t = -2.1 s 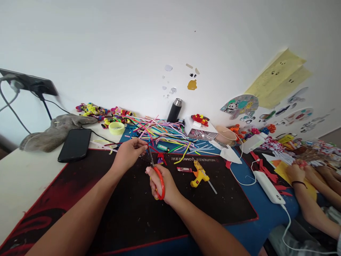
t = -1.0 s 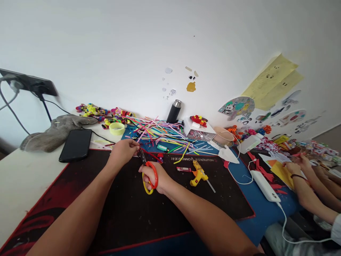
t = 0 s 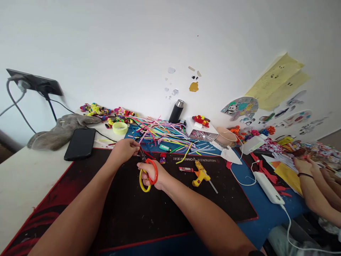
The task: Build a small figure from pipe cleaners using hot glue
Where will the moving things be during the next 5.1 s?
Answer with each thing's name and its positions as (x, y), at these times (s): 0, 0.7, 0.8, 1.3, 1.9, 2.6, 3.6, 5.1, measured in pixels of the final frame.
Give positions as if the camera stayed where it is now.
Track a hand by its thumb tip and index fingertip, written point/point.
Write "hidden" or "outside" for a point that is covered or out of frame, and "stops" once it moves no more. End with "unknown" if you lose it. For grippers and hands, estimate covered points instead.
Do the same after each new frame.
scissors with red and yellow handles: (147, 171) (142, 172) (138, 174) (140, 183) stops
red pipe cleaner piece: (142, 149) (134, 134) (134, 134) (139, 133) (145, 142) (154, 149) (160, 151) (162, 149)
left hand: (140, 148)/(140, 148) (135, 132)/(133, 131) (135, 132)/(133, 131) (139, 134)/(138, 134) (143, 136)/(141, 136) (158, 148)/(153, 147) (162, 152)/(161, 152) (162, 152)/(162, 151)
right hand: (133, 159)/(139, 168) (126, 171)/(135, 171) (128, 180)/(137, 171) (153, 156)/(154, 155) (153, 148)/(152, 149) (157, 149)/(154, 147) (163, 152)/(163, 152) (165, 147)/(165, 152)

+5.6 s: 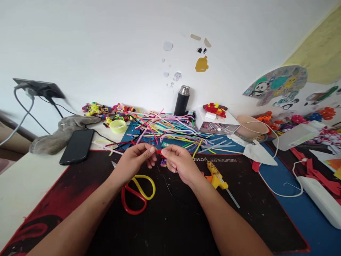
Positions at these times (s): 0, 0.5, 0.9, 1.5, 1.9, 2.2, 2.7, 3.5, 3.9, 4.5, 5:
left hand: (157, 147)/(155, 155) (160, 152)/(153, 161) (160, 150)/(153, 160) (158, 148)/(151, 159) (158, 150)/(152, 159) (158, 149)/(151, 160) (158, 148)/(153, 160) (158, 157)/(163, 153) (157, 155)/(162, 152) (161, 156)/(163, 151) (161, 151)/(162, 152)

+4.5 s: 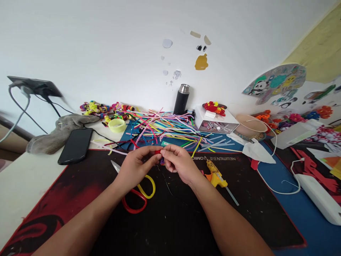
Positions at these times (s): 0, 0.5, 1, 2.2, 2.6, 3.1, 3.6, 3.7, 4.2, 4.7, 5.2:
left hand: (161, 155)/(163, 150) (161, 151)/(162, 151) (159, 149)/(156, 161) (159, 150)/(156, 158) (159, 149)/(155, 158) (161, 150)/(155, 160) stops

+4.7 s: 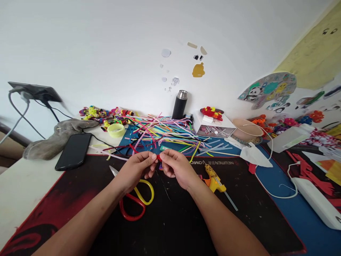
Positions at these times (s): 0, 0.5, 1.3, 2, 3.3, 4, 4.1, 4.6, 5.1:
left hand: (160, 155)/(154, 165) (159, 154)/(152, 165) (159, 156)/(156, 163) (153, 152)/(164, 158) (153, 150)/(157, 153) (159, 158)/(154, 166) stops
right hand: (159, 153)/(162, 160) (157, 156)/(159, 160) (158, 156)/(161, 160) (158, 163)/(158, 167) (159, 161)/(157, 160) (157, 164)/(155, 159) (157, 163)/(155, 160) (159, 162)/(155, 160) (159, 161)/(157, 159)

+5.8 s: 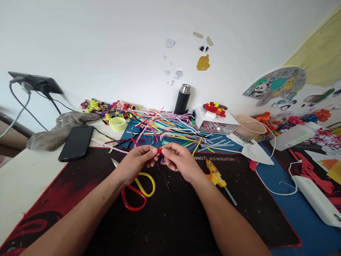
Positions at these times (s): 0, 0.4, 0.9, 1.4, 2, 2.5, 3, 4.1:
red pipe cleaner piece: (159, 151) (159, 151) (159, 152) (161, 153) (155, 150) (156, 151) (157, 152) (162, 166)
yellow hot glue gun: (215, 175) (215, 175) (215, 175) (215, 175) (215, 177) (227, 177) (227, 177) (167, 153)
left hand: (161, 149)/(157, 157) (162, 149)/(159, 159) (162, 152)/(158, 151) (160, 153)/(160, 148) (157, 151)/(157, 147) (159, 155)/(157, 150) (159, 157)/(157, 152) (163, 167)/(170, 157)
right hand: (161, 150)/(160, 152) (161, 149)/(161, 152) (159, 153)/(159, 155) (164, 145)/(164, 151) (206, 189)/(203, 187) (217, 186)/(215, 182) (213, 184)/(215, 182) (173, 158)/(166, 161)

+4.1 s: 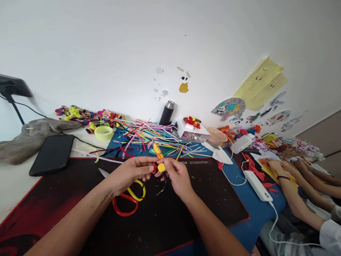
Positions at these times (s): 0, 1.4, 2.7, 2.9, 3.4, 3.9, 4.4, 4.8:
red pipe cleaner piece: (155, 169) (148, 157) (142, 150) stops
yellow hot glue gun: (159, 157) (159, 141) (169, 151) (167, 153) stops
left hand: (157, 168)/(161, 161) (151, 156)/(151, 150) (145, 150)/(141, 148) (146, 150)/(141, 148) stops
right hand: (165, 160)/(157, 165) (162, 150)/(159, 150) (167, 154)/(165, 172) (165, 155)/(164, 174) (164, 156)/(161, 172) (165, 155)/(162, 171) (165, 156)/(163, 174) (165, 156)/(163, 174)

